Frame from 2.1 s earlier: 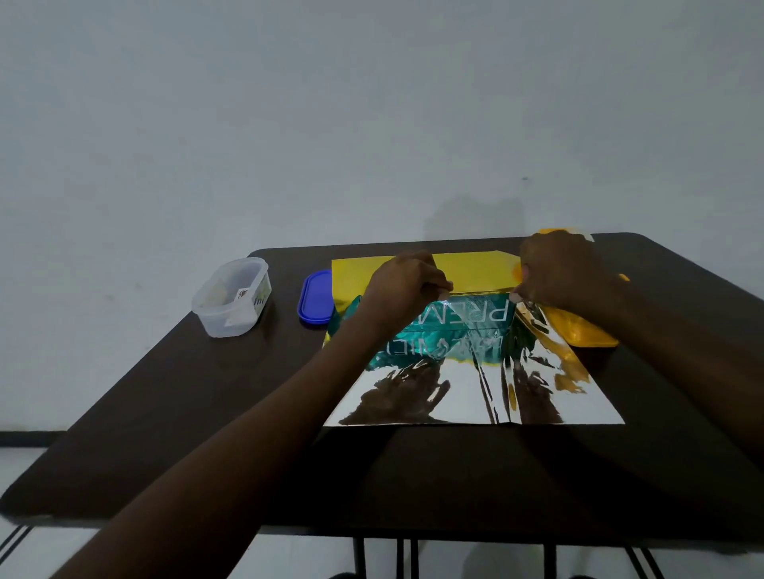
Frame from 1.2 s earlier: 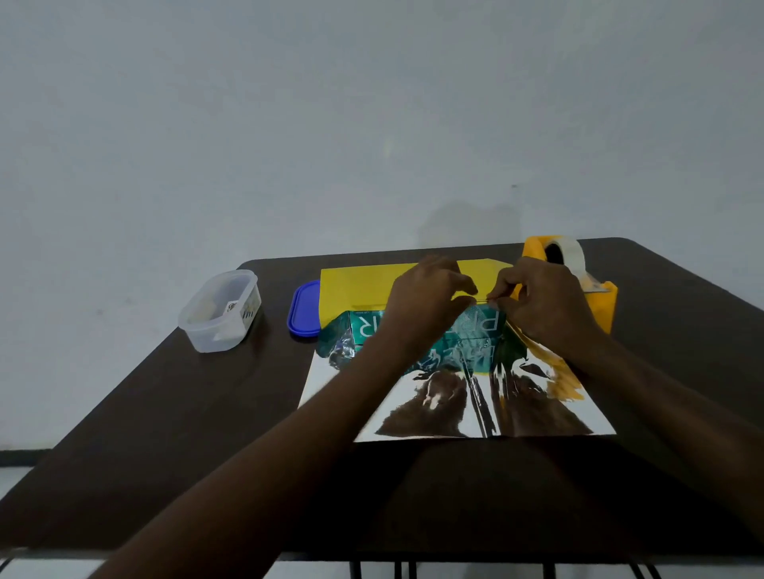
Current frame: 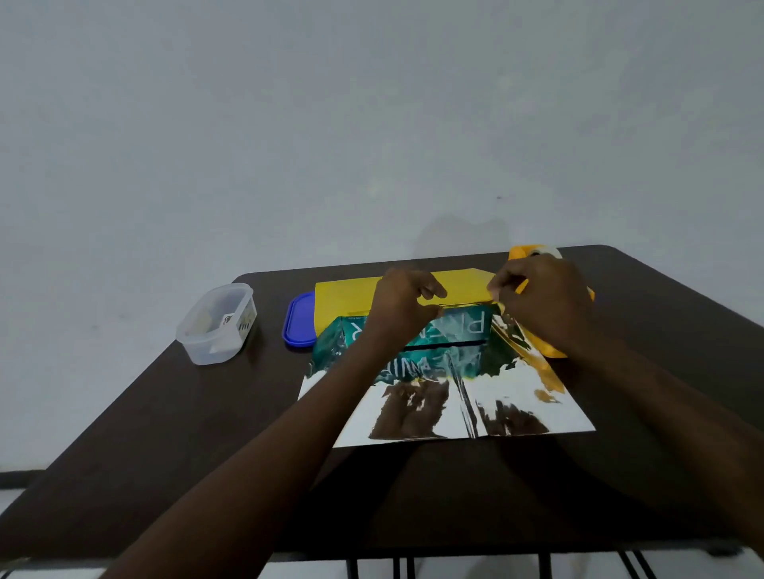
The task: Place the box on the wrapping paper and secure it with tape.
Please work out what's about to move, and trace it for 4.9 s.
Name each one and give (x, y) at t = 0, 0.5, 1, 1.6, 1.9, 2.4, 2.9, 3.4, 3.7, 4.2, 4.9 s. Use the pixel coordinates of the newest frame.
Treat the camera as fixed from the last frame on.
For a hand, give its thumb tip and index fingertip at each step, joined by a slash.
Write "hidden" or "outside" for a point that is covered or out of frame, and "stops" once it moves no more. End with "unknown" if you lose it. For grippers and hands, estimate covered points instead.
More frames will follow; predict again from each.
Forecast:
gold foil wrapping paper: (439, 368) (439, 368) (439, 368) (439, 368) (439, 368) (439, 368) (437, 368) (415, 368) (408, 369) (400, 369) (393, 373)
piece of clear tape: hidden hidden hidden (576, 309) (576, 312) (570, 330) (505, 293) (419, 296) (416, 305) (371, 312) (367, 319)
right hand: (499, 287)/(493, 293) (572, 290)/(578, 288) (580, 267)/(575, 273) (582, 311)/(578, 321) (576, 314)/(573, 323) (572, 330)/(569, 334) (515, 293)/(518, 309) (425, 294)/(432, 300) (421, 299)/(428, 306) (372, 310)/(384, 310) (368, 316)/(387, 314)

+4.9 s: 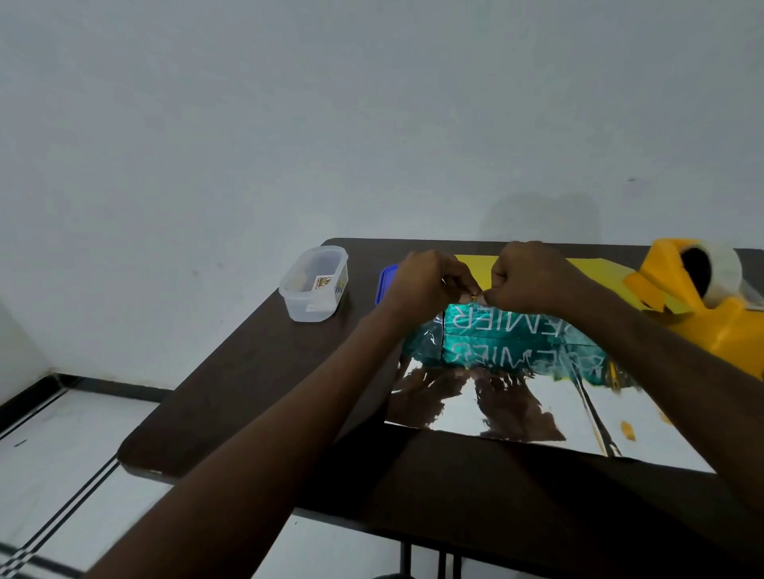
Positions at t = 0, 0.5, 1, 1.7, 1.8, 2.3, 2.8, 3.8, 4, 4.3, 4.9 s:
green Premier box: (507, 321) (507, 321) (507, 321) (490, 319) (491, 319) (501, 320) (501, 319) (502, 310) (486, 311) hidden hidden
gold foil wrapping paper: (513, 364) (519, 362) (515, 361) (510, 358) (510, 357) (512, 358) (509, 357) (517, 339) (515, 318) (541, 316) (546, 334)
left hand: (464, 299)/(474, 290) (464, 298)/(474, 289) (477, 297)/(473, 291) (472, 300)/(483, 274) (476, 302)/(495, 276) (478, 298)/(477, 292) (478, 299)/(476, 292) (497, 250)/(483, 263) (479, 245)/(466, 258) (469, 266)/(462, 285) (491, 276)/(477, 293)
right hand: (478, 297)/(503, 298) (499, 300)/(552, 290) (521, 309)/(543, 296) (513, 302)/(510, 294) (512, 303)/(512, 296) (528, 303)/(531, 298) (532, 302)/(528, 296) (541, 279)/(542, 289) (542, 262)/(543, 283) (542, 267)/(544, 278) (532, 283)/(522, 295)

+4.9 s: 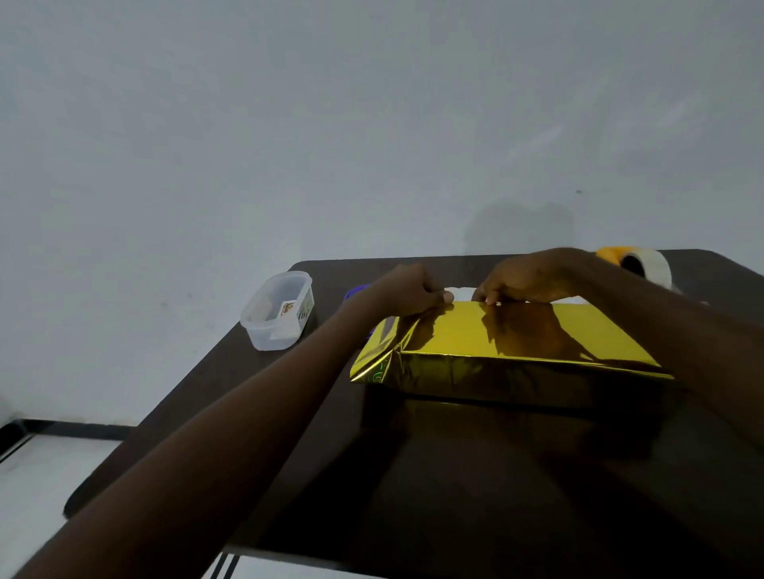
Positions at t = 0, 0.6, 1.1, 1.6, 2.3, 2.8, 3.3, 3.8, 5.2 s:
gold foil wrapping paper: (501, 346) (504, 350) (493, 349) (494, 347) (486, 351) (492, 351) (490, 333) (491, 331) (486, 340)
left hand: (446, 294)/(434, 311) (407, 291)/(381, 315) (385, 323)/(376, 321) (413, 288)/(395, 289) (443, 303)/(436, 289) (438, 305)/(441, 290) (445, 271)/(443, 259) (444, 289)/(452, 279) (451, 356)/(451, 314)
right hand: (485, 297)/(478, 309) (464, 298)/(488, 319) (465, 297)/(483, 316) (482, 300)/(484, 315) (482, 305)/(484, 320) (479, 296)/(490, 316) (454, 360)/(472, 301) (467, 384)/(483, 310) (499, 362)/(509, 305)

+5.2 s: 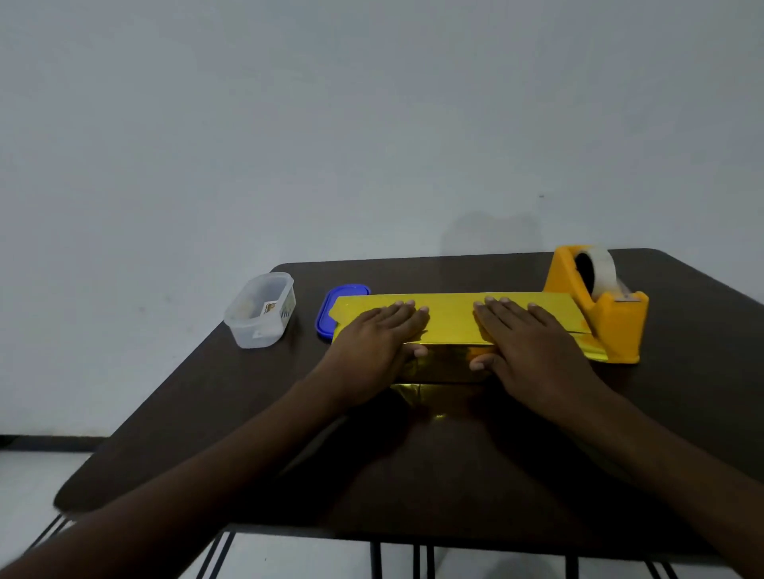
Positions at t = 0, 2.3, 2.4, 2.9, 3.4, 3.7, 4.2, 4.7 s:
piece of clear tape: hidden hidden (637, 306) (633, 316) (540, 278) (470, 301) (473, 317) hidden
left hand: (424, 344)/(425, 308) (475, 330)/(458, 287) (475, 329)/(458, 288) (476, 330)/(458, 287) (468, 329)/(454, 289) stops
right hand: (468, 349)/(476, 298) (649, 296)/(657, 308) (647, 308)/(646, 326) (634, 328)/(629, 334) (541, 278)/(550, 297) (476, 296)/(483, 309) (479, 311)/(493, 312) (493, 315)/(513, 307)

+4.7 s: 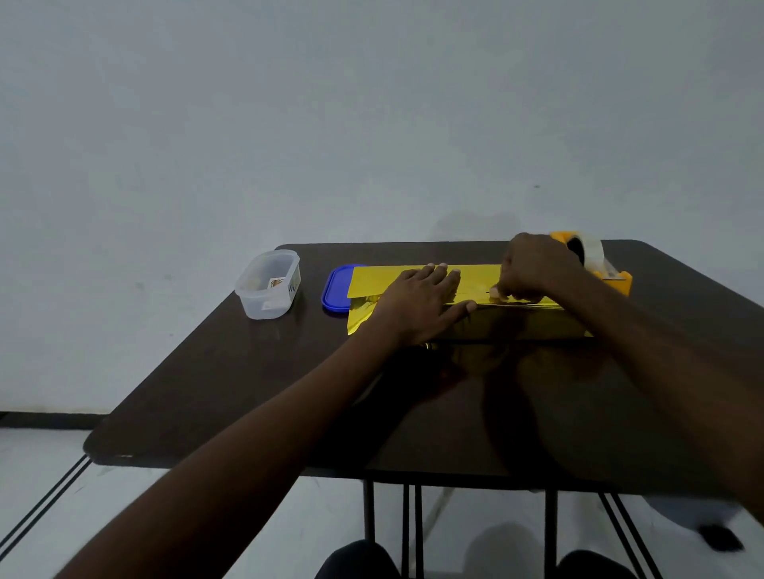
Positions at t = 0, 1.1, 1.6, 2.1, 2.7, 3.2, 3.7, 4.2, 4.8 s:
piece of clear tape: hidden hidden hidden hidden (618, 281) (616, 298) (630, 292) (528, 256) (503, 281)
left hand: (468, 302)/(456, 265) (470, 310)/(456, 266) (482, 307)/(458, 257) (591, 289)/(563, 237) (591, 308)/(586, 227) (587, 309)/(584, 230) (553, 251)/(539, 251) (511, 319)/(487, 265) (491, 321)/(469, 267)
right hand: (493, 290)/(512, 284) (486, 292)/(469, 293) (618, 246)/(621, 258) (612, 265)/(612, 270) (622, 286)/(627, 290) (615, 308)/(616, 316) (640, 290)/(635, 301) (535, 248)/(543, 266) (505, 278)/(525, 288)

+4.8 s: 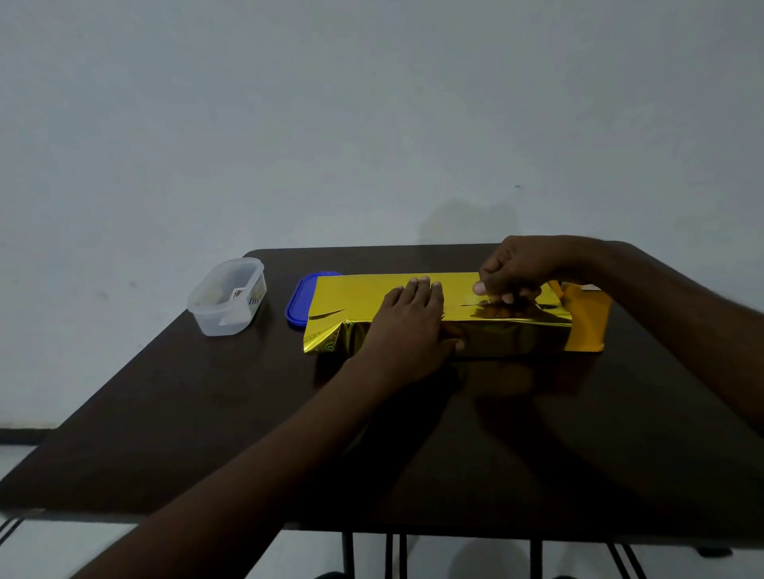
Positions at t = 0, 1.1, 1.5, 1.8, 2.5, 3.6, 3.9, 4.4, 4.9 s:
piece of clear tape: hidden hidden hidden hidden hidden (600, 285) (599, 298) stops
left hand: (462, 336)/(438, 277) (459, 338)/(438, 277) (457, 339)/(438, 277) (454, 337)/(437, 277) (569, 321)/(544, 240) (578, 329)/(560, 235) stops
right hand: (476, 288)/(497, 300) (491, 289)/(479, 268) (498, 327)/(496, 277) (478, 322)/(476, 291) (601, 282)/(607, 282) (602, 286)/(604, 292) (597, 298)/(601, 307) (602, 303)/(602, 315) (602, 303)/(597, 316)

